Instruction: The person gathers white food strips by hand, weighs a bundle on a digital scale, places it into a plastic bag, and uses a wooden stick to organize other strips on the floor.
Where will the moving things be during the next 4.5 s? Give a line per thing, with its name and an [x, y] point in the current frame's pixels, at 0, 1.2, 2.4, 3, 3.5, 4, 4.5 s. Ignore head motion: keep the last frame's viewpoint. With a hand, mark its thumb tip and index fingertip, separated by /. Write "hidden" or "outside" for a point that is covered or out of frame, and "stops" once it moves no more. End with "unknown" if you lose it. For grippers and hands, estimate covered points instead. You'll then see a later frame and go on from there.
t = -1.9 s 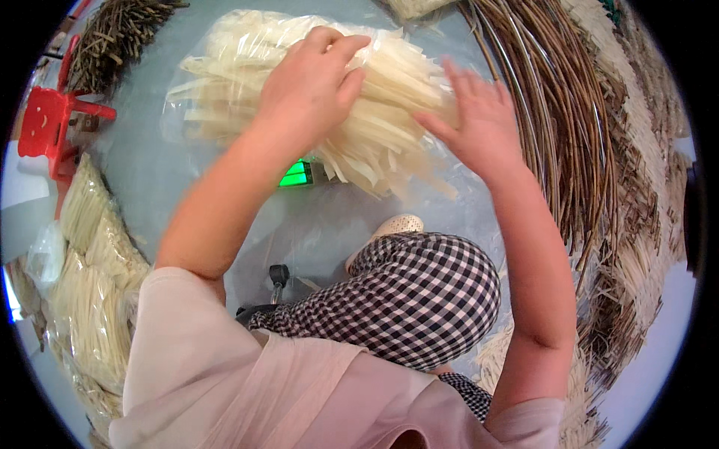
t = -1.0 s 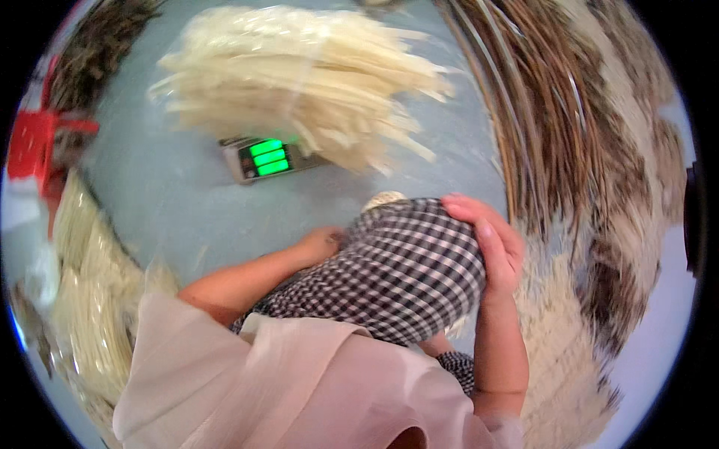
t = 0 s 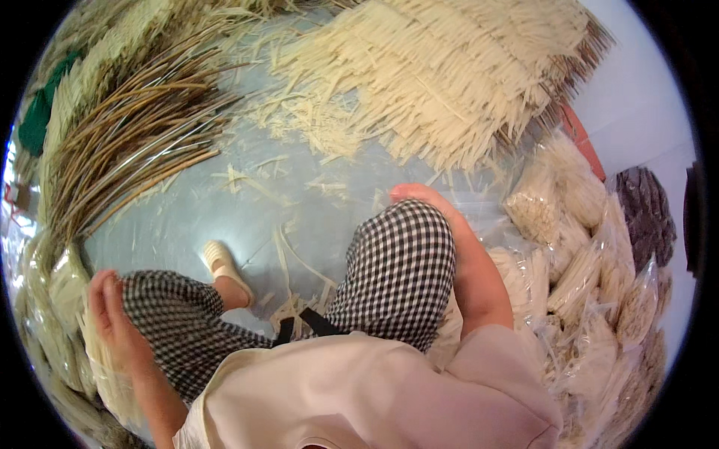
long wooden stick: hidden [443, 112] [412, 91] [378, 115] [371, 117] [325, 145] [331, 120]
large bunch of white strips: [410, 118] [410, 118] [374, 107] [385, 106] [386, 110] [330, 154] [331, 108]
left hand: [117, 288]/[117, 274] [294, 239]/[282, 243] [297, 192]/[293, 195] [347, 85]/[350, 74] [333, 89]/[334, 79] [306, 106]/[304, 97] [207, 61]/[226, 61]
right hand: [402, 190]/[393, 195] [426, 155]/[428, 159] [459, 163]/[468, 171] [471, 198]/[479, 197] [501, 176]/[484, 163] [499, 199]/[493, 200] [509, 192]/[497, 188]

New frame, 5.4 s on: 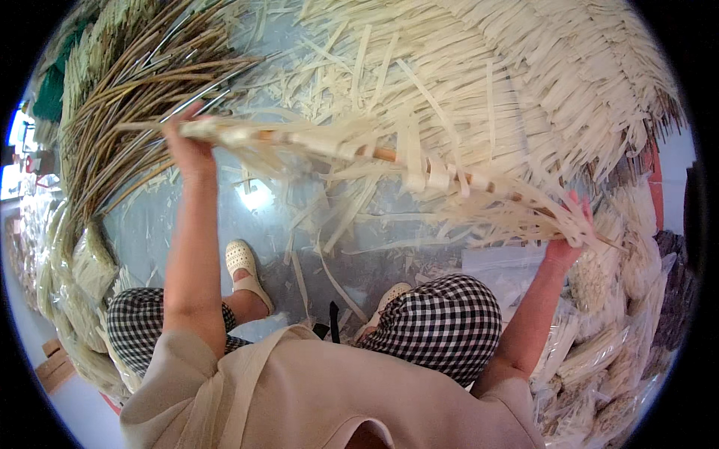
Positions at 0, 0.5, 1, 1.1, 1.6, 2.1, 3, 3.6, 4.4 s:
long wooden stick: [382, 154] [375, 161] [357, 166] [359, 161] [344, 176] [349, 185] [423, 198] [465, 90] [243, 77]
large bunch of white strips: [388, 171] [380, 179] [363, 180] [362, 180] [303, 223] [293, 209] [270, 195] [284, 218] [284, 218]
left hand: [170, 118]/[197, 104] [207, 126]/[239, 120] [242, 145]/[268, 139] [249, 140]/[274, 133] [233, 157]/[245, 176] [367, 189]/[368, 174] [331, 188]/[336, 180] [299, 171]/[300, 153] [243, 278]/[242, 275]
right hand: [589, 223]/[586, 199] [550, 201]/[542, 176] [479, 172]/[445, 158] [463, 163]/[436, 150] [374, 182]/[369, 186] [398, 192]/[412, 188] [454, 211]/[458, 198] [576, 211]/[582, 203] [331, 130]/[335, 127]

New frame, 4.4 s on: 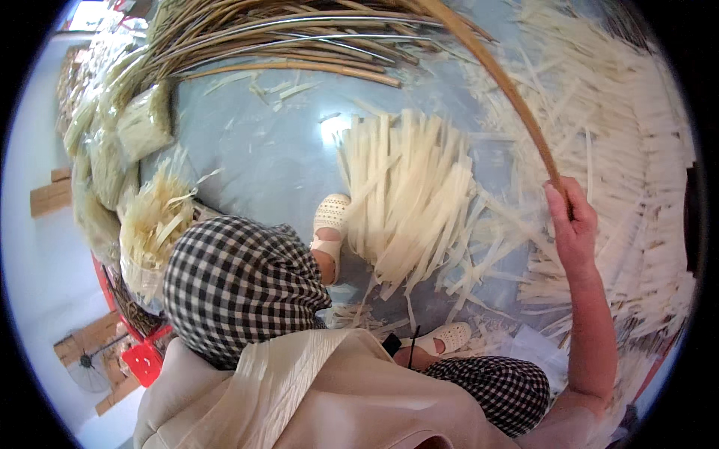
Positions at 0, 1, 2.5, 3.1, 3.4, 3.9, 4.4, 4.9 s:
long wooden stick: [472, 45] [288, 99] [287, 78] hidden hidden hidden hidden hidden
handful of white strips: hidden hidden [306, 206] [128, 130] [109, 219] [143, 176] [89, 260] [118, 216]
left hand: [321, 232]/[318, 225] [175, 113]/[190, 107] [290, 177]/[307, 177] [75, 141]/[111, 103] [48, 230]/[64, 189] [71, 220]/[79, 207] [56, 251]/[66, 217] [63, 231]/[73, 207]
right hand: [550, 193]/[551, 190] [506, 321]/[515, 330] [305, 209]/[316, 193] [88, 108]/[113, 74] [50, 175]/[76, 123] [244, 119]/[268, 110] [69, 249]/[73, 237] [130, 179]/[150, 159]

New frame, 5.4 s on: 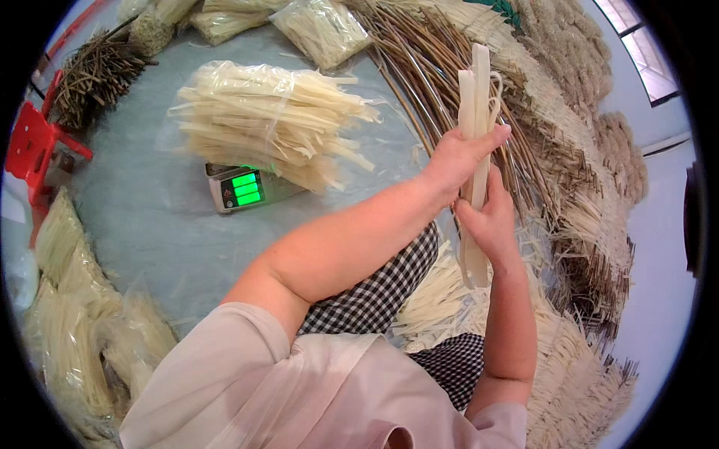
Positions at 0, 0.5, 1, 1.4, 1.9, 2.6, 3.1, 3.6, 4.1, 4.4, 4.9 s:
handful of white strips: [476, 163] [402, 151] [338, 110] [357, 132] [377, 121] [368, 121] [362, 122] [360, 117] [361, 129] [356, 111] [332, 99]
clear plastic bag of white strips: [264, 118] [264, 118] [261, 119] [264, 115] [268, 110] [270, 103] [272, 95] [272, 95] [258, 109] [261, 104] [266, 104]
left hand: [501, 130]/[496, 130] [403, 128]/[420, 145] [289, 106]/[278, 92] [267, 91]/[269, 94] [294, 98]/[283, 100] [283, 29]/[320, 13] [255, 55]/[286, 10] [253, 42]/[247, 11] [275, 89]/[275, 94] [278, 88]/[279, 91] [281, 89]/[276, 90]
right hand: [463, 200]/[476, 160] [396, 178]/[396, 149] [355, 139]/[357, 98] [352, 145]/[339, 116] [342, 130]/[320, 105] [326, 133]/[307, 109] [331, 131]/[312, 105] [323, 120]/[306, 97] [342, 140]/[327, 118] [327, 119]/[300, 90] [315, 107]/[311, 72]

